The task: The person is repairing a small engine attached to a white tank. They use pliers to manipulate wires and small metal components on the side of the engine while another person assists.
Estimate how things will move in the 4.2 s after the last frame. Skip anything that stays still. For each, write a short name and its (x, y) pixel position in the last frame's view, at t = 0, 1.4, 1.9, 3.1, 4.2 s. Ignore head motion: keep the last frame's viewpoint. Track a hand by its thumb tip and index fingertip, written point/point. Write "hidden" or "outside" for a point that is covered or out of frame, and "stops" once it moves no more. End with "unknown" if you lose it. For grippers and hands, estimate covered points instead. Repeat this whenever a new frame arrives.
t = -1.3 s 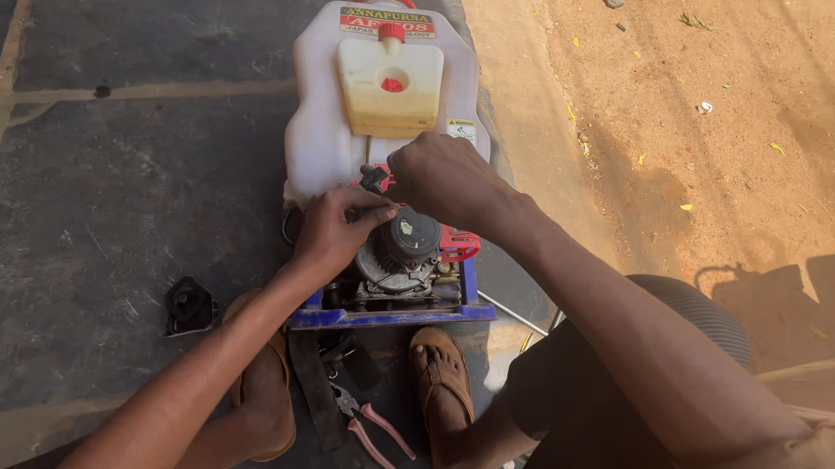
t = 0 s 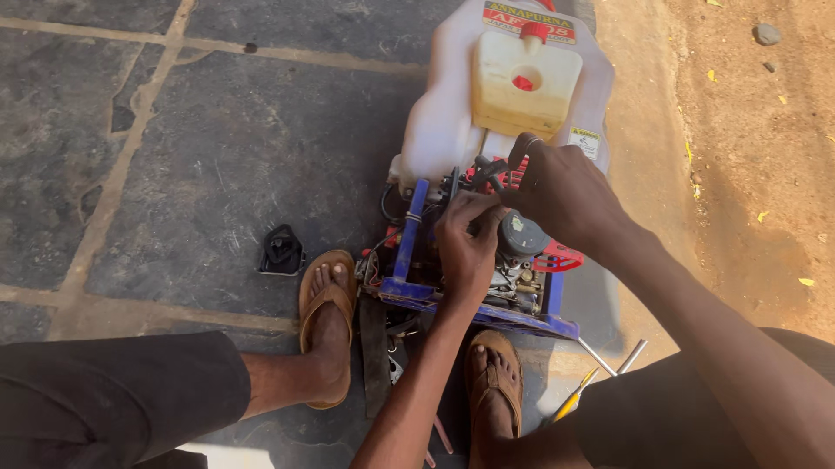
small bent metal rod: hidden (504, 196) (506, 195) (506, 187) (489, 177)
left hand: (505, 206)/(505, 194) (497, 200)/(503, 190) (500, 201)/(499, 191) (499, 194)/(501, 185) (496, 192)/(495, 179)
right hand: (498, 196)/(520, 171) (508, 192)/(514, 180) (522, 191)/(504, 185) (531, 186)/(504, 172) (488, 194)/(511, 205)

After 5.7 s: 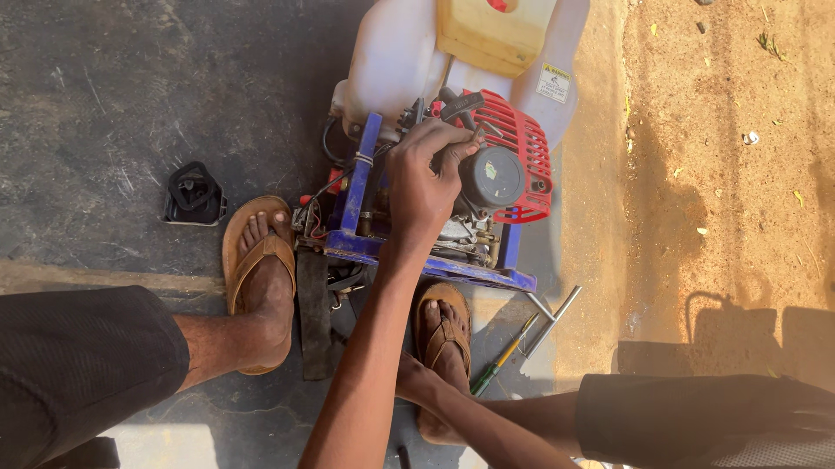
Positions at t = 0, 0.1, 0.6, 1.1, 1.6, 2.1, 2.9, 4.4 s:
pink-handled pliers: hidden hidden (625, 217) (555, 178) (544, 172) (537, 169) (541, 167) (552, 173)
small bent metal rod: (488, 126) (495, 135) (499, 133) (488, 130) (493, 132) (480, 134) (497, 141) (500, 140)
right hand: (374, 387)/(384, 371) (383, 399)/(395, 384) (655, 215)/(613, 227) (553, 246)/(552, 206) (540, 241)/(538, 175) (539, 233)/(536, 164) (533, 223)/(536, 162) (544, 228)/(541, 176)

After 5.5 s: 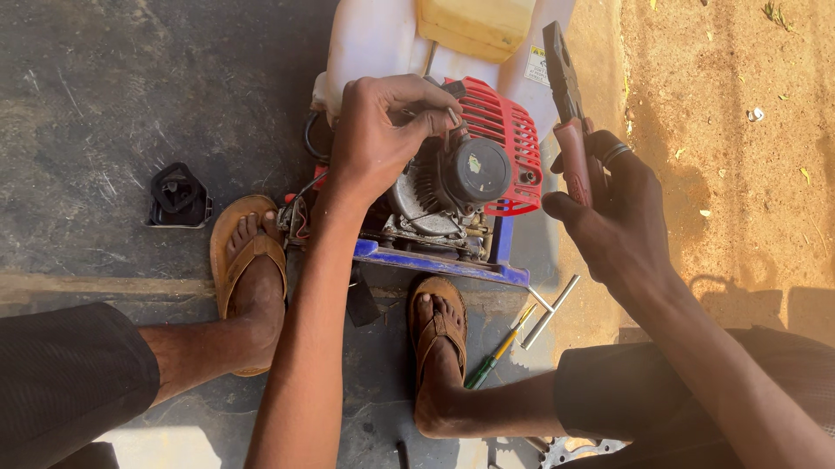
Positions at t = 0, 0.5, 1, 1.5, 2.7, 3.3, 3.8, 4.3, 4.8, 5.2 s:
pink-handled pliers: (571, 130) (557, 138) (549, 141) (526, 144) (504, 152) (571, 92) (524, 57) (518, 76) stops
small bent metal rod: (454, 117) (446, 116) (455, 120) (477, 137) hidden hidden (474, 128) hidden hidden hidden
left hand: (453, 118)/(456, 110) (444, 108)/(461, 99) (455, 115)/(469, 108) (468, 141)/(474, 128) (460, 136)/(462, 126) (521, 84)/(556, 46) (521, 41)/(514, 5) (521, 82)/(516, 50) (515, 94)/(521, 62) (519, 107)/(531, 54)
right hand: (547, 201)/(562, 153) (540, 209)/(555, 160) (533, 210)/(550, 168) (519, 205)/(526, 142) (514, 211)/(505, 154) (623, 160)/(552, 86) outside/(640, 24) outside/(603, 35) (573, 20)/(529, 32) (516, 37)/(502, 50)

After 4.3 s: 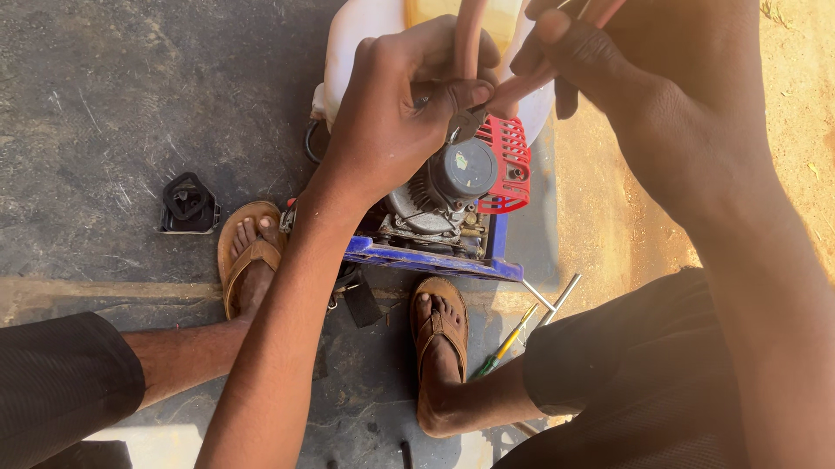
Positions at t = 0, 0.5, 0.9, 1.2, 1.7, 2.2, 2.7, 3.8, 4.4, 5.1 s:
pink-handled pliers: (488, 81) (490, 87) (489, 86) (493, 81) (509, 74) (507, 62) (505, 49) (494, 39) (526, 47) (562, 55)
left hand: (496, 87)/(491, 59) (494, 99)/(498, 69) (496, 109)/(505, 61) (512, 131)/(519, 55) (506, 82)/(533, 37) (538, 73)/(522, 67) (531, 74)/(503, 76) (541, 83)/(514, 61) (578, 11)/(539, 46) (546, 82)/(561, 62)
right hand: (544, 10)/(552, 41) (526, 29)/(495, 42) (485, 46)/(475, 59) (539, 12)/(524, 28) (576, 27)/(565, 41) (515, 58)/(512, 66) (529, 92)/(524, 94) (542, 88)/(538, 84) (573, 19)/(570, 10) (522, 88)/(520, 74)

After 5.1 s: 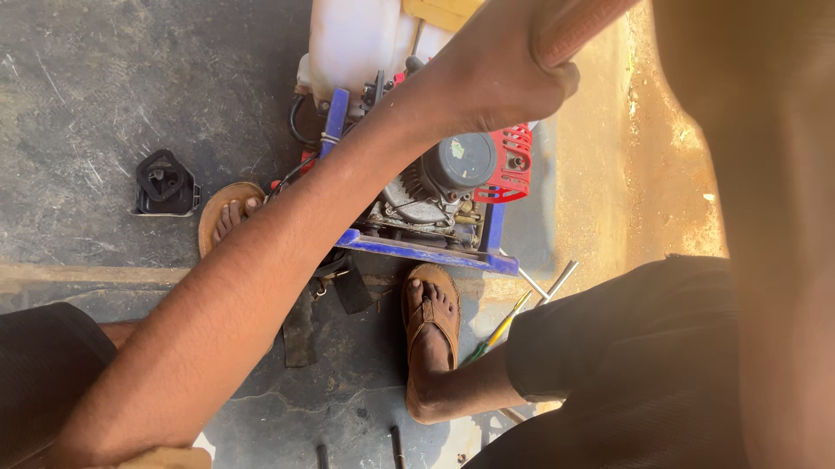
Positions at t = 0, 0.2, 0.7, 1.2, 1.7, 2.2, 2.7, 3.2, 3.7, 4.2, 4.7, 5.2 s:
pink-handled pliers: (568, 36) (554, 39) (520, 56) (504, 65) (477, 78) (438, 62) (468, 77) (495, 90) (513, 116) (510, 162) (485, 184) (480, 193)
left hand: (548, 66)/(566, 44) (549, 89)/(570, 62) (503, 151)/(520, 88) (508, 140)/(547, 112) (440, 157)/(469, 87) (439, 128)/(441, 110) (433, 130)/(435, 112) stops
right hand: (522, 73)/(520, 57) (525, 77)/(523, 58) (540, 86)/(537, 66) (552, 40)/(554, 0) (550, 25)/outside outside/(403, 1) unknown

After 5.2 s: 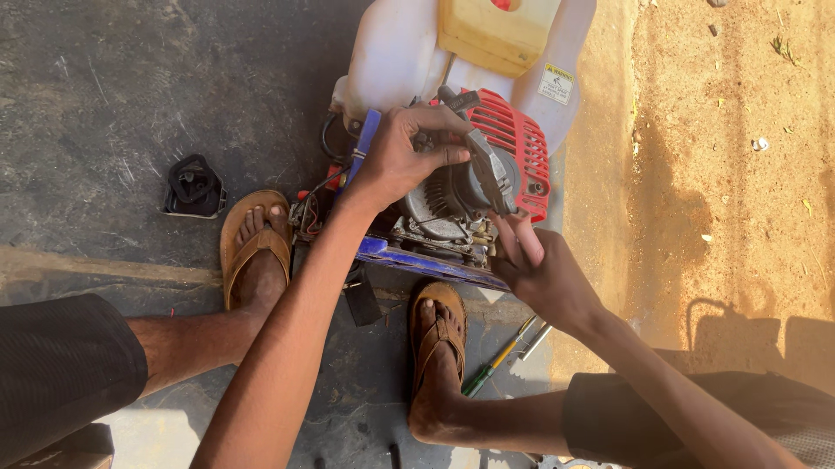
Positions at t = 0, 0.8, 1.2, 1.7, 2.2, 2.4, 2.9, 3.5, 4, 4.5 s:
pink-handled pliers: (509, 219) (524, 196) (536, 187) (554, 169) (572, 157) (589, 145) (573, 150) (540, 144) (558, 124) (524, 169)
small bent metal rod: (479, 148) (482, 146) (481, 149) (485, 144) (499, 149) (485, 193) (475, 203) (453, 197) (411, 181) (364, 167)
left hand: (469, 157)/(474, 135) (479, 159)/(481, 136) (477, 149)/(481, 140) (476, 148)/(480, 138) (499, 170)/(515, 145) (489, 183)/(497, 184) (479, 196)/(479, 197) (459, 198)/(469, 185) (424, 197)/(419, 193) (398, 157)/(396, 166)
right hand: (488, 268)/(505, 258) (501, 246)/(504, 248) (525, 223)/(514, 220) (540, 211)/(528, 218) (557, 201)/(539, 203) (570, 194)/(550, 189) (562, 196)/(541, 193) (532, 185)/(517, 186) (555, 166)/(527, 150) (534, 230)/(530, 183)

